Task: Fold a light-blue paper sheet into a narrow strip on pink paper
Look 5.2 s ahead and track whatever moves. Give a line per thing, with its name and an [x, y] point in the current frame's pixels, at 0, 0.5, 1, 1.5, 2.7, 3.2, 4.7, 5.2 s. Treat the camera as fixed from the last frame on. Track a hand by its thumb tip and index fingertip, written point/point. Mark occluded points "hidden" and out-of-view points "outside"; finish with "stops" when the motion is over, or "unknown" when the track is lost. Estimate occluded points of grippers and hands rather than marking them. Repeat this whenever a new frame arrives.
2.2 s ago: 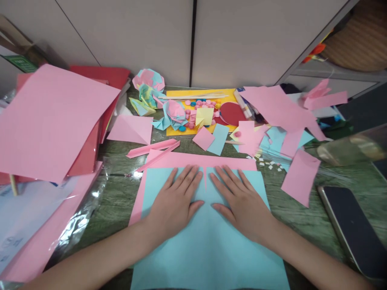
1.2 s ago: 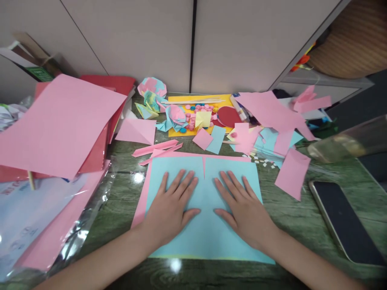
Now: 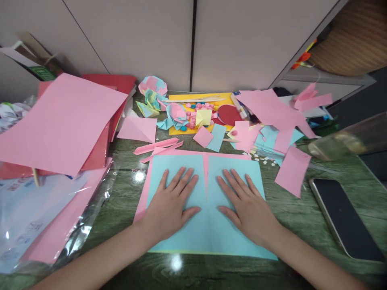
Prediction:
light-blue paper sheet: hidden [178, 202] [176, 198] [177, 197] [177, 195] [177, 196] [194, 205] [198, 203]
light-blue paper half sheet: hidden hidden hidden hidden hidden [241, 196] [363, 31] [253, 125]

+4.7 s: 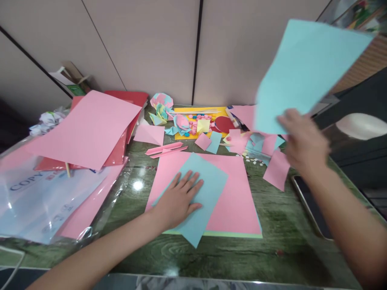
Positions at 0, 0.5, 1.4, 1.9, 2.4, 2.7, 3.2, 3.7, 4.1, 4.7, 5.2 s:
light-blue paper sheet: [197, 195] [200, 193] [211, 183] [210, 181] [206, 179] stops
light-blue paper half sheet: [305, 72] [244, 132] stops
left hand: [203, 206]/[205, 183] [177, 194]/[188, 180] [203, 209]/[209, 187] [196, 205]/[198, 183] [202, 221]/[214, 203] [199, 216]/[211, 199] [199, 221]/[208, 196] [200, 222]/[209, 196] [199, 224]/[208, 196] [200, 222]/[208, 196] [199, 211]/[204, 188]
right hand: [274, 140]/[263, 131] [241, 210]/[231, 187] [228, 187]/[226, 190] [204, 176]/[207, 178] [206, 177]/[206, 178] [216, 206]/[208, 190] [213, 210]/[203, 187] stops

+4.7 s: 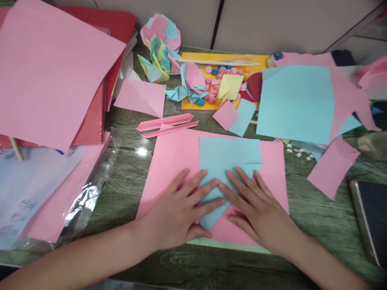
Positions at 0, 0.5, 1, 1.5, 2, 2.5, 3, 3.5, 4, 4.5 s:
left hand: [211, 236]/[225, 201] [212, 220]/[220, 188] [211, 226]/[220, 187] [211, 226]/[220, 187] [211, 226]/[220, 186] [212, 239]/[220, 186] [213, 241]/[220, 187] [212, 231]/[219, 187] [213, 235]/[216, 184] [208, 201]/[207, 162]

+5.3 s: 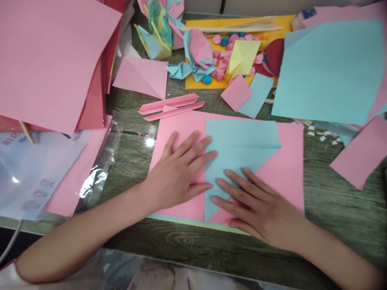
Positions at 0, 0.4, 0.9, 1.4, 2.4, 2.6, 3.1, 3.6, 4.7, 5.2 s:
light-blue paper sheet: [234, 157] [235, 156] [235, 159] [235, 158] [234, 159] [231, 158] [232, 159] [232, 160] [238, 171] [230, 166]
left hand: [211, 186]/[215, 154] [212, 187]/[223, 170] [215, 207]/[223, 173] [215, 223]/[223, 175] [212, 224]/[227, 186] [212, 222]/[230, 191] [210, 220]/[231, 195] [211, 223]/[233, 201] [203, 273]/[212, 237] [192, 254]/[209, 224]
right hand: [229, 219]/[213, 198] [230, 219]/[213, 199] [229, 230]/[212, 210] [227, 257]/[209, 236] [255, 225]/[245, 188] [274, 196]/[266, 170] [260, 181]/[267, 157] [268, 179]/[260, 156] [211, 213]/[234, 170] [247, 173]/[268, 140]

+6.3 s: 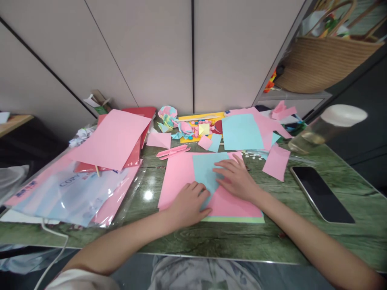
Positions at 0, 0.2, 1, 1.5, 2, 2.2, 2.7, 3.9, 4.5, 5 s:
light-blue paper sheet: [207, 172] [213, 172] [221, 181] [212, 183] [208, 181] [209, 181] [208, 184] [210, 183] stops
left hand: [208, 209]/[209, 197] [203, 203]/[209, 197] [186, 174]/[189, 173] [186, 175]/[189, 168] [196, 163]/[205, 161] [197, 161]/[205, 160] [202, 187]/[204, 171] [198, 185]/[206, 170] [192, 171]/[201, 166] [193, 171]/[200, 164]
right hand: [219, 177]/[214, 170] [216, 190]/[210, 185] [244, 167]/[239, 148] [238, 183]/[228, 181] [233, 194]/[230, 194] [233, 193]/[231, 194] [230, 197]/[215, 195] [216, 201]/[207, 183] [206, 207]/[202, 187] [205, 207]/[201, 186]

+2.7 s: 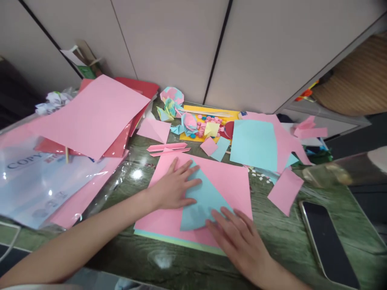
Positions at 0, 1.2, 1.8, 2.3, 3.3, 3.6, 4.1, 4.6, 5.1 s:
left hand: [194, 203]/[201, 183] [190, 199]/[203, 182] [186, 180]/[198, 175] [187, 179]/[198, 173] [191, 187]/[198, 187] [195, 196]/[200, 189] [193, 198]/[198, 189] [193, 199]/[202, 187] [193, 202]/[201, 187]
right hand: [227, 231]/[209, 222] [207, 226]/[201, 202] [193, 229]/[194, 203] [192, 229]/[193, 203] stops

